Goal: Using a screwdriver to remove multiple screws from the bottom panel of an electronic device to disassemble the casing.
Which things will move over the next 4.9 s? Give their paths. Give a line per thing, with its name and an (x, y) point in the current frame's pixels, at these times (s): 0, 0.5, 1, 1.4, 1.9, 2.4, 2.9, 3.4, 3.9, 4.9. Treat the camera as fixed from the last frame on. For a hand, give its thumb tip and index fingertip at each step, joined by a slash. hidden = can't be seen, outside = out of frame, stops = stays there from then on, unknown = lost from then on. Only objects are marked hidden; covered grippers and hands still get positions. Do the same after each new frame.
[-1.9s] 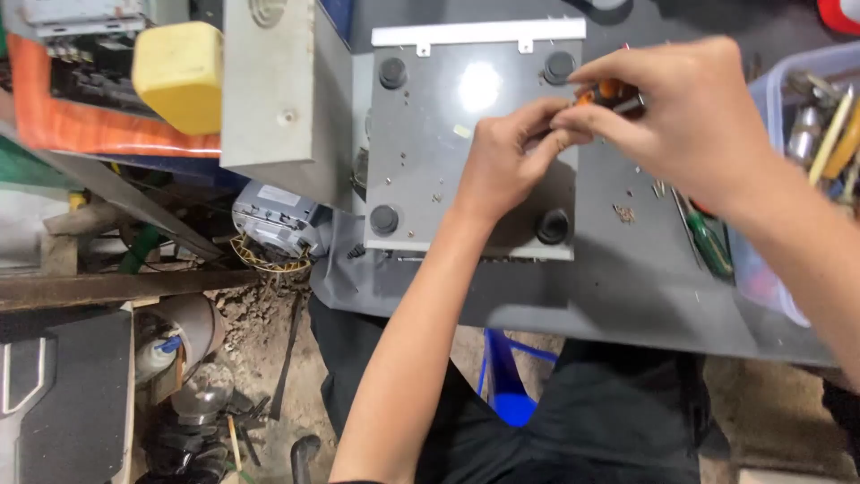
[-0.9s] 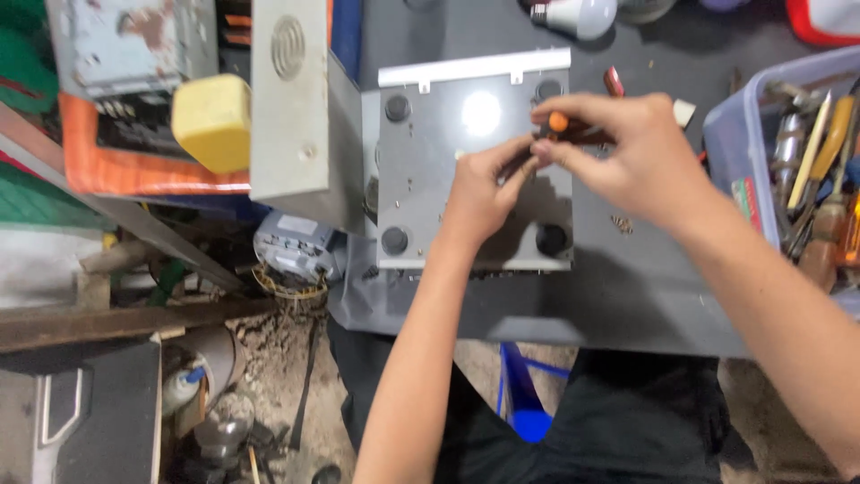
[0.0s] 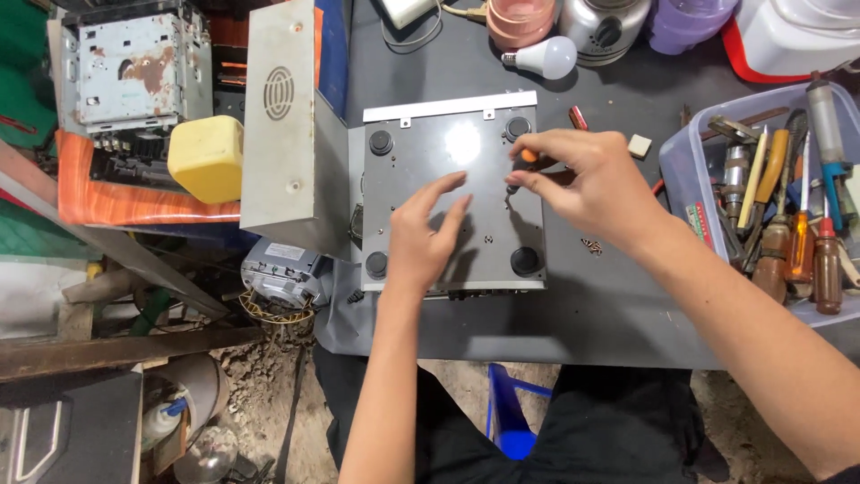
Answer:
black and orange screwdriver: (523, 168) (521, 173) (522, 165) (530, 173) (516, 164) (470, 170) (372, 187) (382, 184) (381, 184) (365, 194)
left hand: (466, 195)/(466, 172) (375, 263)/(366, 249) (387, 287)/(363, 252) (402, 289)/(365, 252) (396, 285)/(366, 257) (403, 284)/(372, 257) (404, 284)/(371, 257) (404, 286)/(370, 257) (405, 287)/(369, 258) (397, 283)/(367, 258)
right hand: (514, 172)/(511, 149) (506, 175)/(502, 157) (514, 164)/(525, 137) (512, 165)/(526, 131) (508, 168)/(529, 142) (468, 169)/(483, 140) (374, 182)/(367, 161) (388, 177)/(383, 156) (388, 177)/(384, 155) (361, 182)/(357, 172)

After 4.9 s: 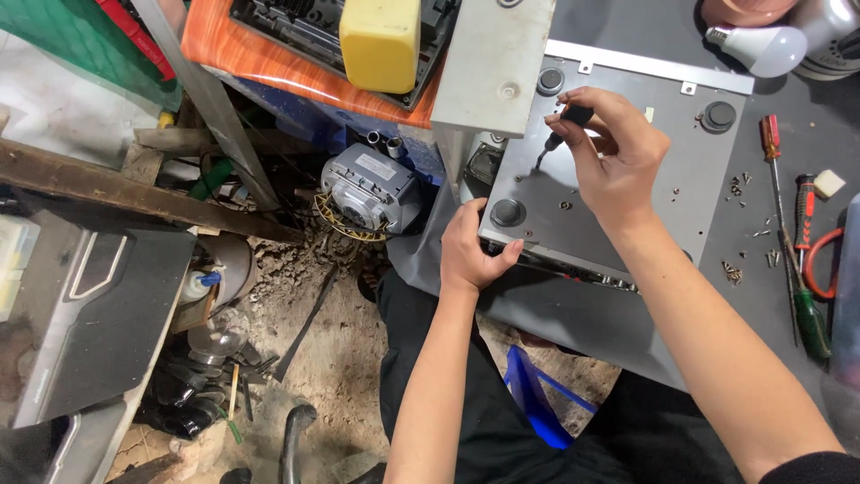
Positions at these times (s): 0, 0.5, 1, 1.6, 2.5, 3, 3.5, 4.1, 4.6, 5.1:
black and orange screwdriver: (562, 130) (571, 121) (574, 125) (570, 124) (581, 121) (575, 126) (576, 123) (573, 125) stops
right hand: (560, 115)/(569, 102) (560, 114)/(588, 88) (569, 115)/(593, 95) (550, 131)/(583, 98) (570, 118)/(603, 87) (573, 120)/(591, 98) (568, 119)/(591, 100) (551, 130)/(578, 106) (566, 120)/(578, 102) (554, 131)/(573, 99)

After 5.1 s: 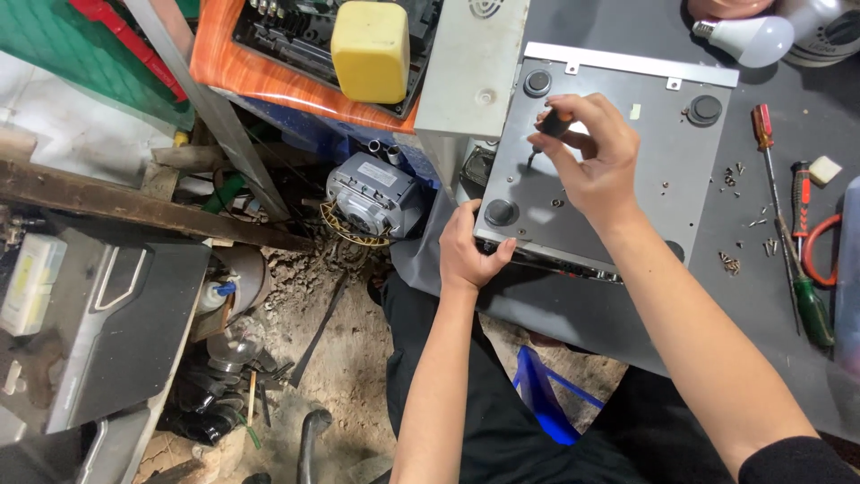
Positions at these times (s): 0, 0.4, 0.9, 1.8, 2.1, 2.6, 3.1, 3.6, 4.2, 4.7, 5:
right hand: (536, 132)/(550, 102) (545, 122)/(560, 93) (538, 131)/(553, 103) (557, 113)/(560, 88) (562, 112)/(566, 85) (552, 121)/(574, 86) (557, 122)/(556, 102) (552, 116)/(569, 94) (549, 121)/(565, 94) (534, 130)/(539, 101) (548, 120)/(550, 90)

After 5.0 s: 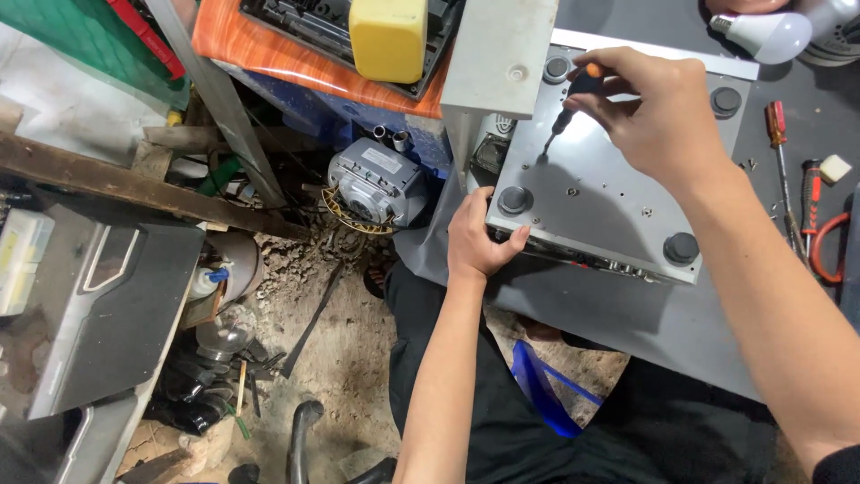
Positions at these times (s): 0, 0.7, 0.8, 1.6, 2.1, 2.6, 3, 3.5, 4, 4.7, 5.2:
black and orange screwdriver: (571, 105) (595, 121) (599, 123) (604, 115) (600, 119) (587, 116) (571, 118) (582, 116) (581, 119) (571, 109) (570, 106)
left hand: (526, 226)/(494, 193) (527, 226)/(494, 193) (525, 225)/(494, 193) (524, 225)/(495, 194) (524, 225)/(495, 194) (524, 227)/(495, 195) (525, 226)/(496, 194) (525, 227)/(493, 192) (550, 162)/(545, 127) (548, 139)/(561, 127) (562, 134)/(557, 134)
right hand: (573, 102)/(579, 70) (608, 124)/(609, 105) (609, 126)/(610, 105) (600, 101)/(628, 66) (598, 109)/(616, 87) (584, 107)/(595, 82) (566, 114)/(575, 90) (580, 112)/(589, 86) (582, 115)/(585, 86) (629, 135)/(644, 90) (673, 184)/(677, 174)

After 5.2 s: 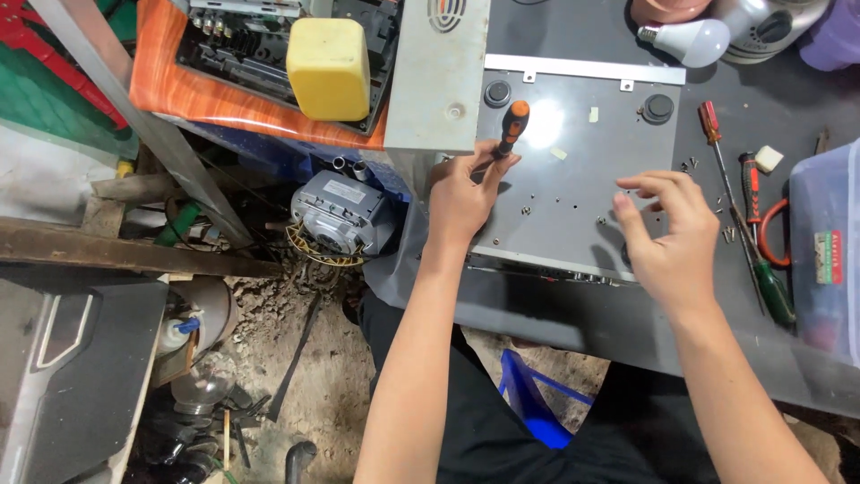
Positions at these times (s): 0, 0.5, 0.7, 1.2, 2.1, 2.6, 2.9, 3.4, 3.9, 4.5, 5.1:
black and orange screwdriver: (512, 129) (475, 141) (480, 124) (484, 124) (493, 119) (488, 115) (487, 115) (488, 118) (494, 122) (490, 118) (503, 128)
left hand: (508, 157)/(503, 156) (507, 151)/(490, 148) (509, 154)/(492, 151) (515, 158)/(495, 151) (516, 156)/(496, 153) (514, 148)/(502, 142) (496, 141)/(498, 140) (498, 151)/(494, 150) (504, 150)/(499, 149) (509, 148)/(497, 145) (509, 155)/(509, 146)
right hand: (617, 194)/(619, 184) (590, 190)/(591, 188) (585, 190)/(590, 189) (585, 191)/(591, 195) stops

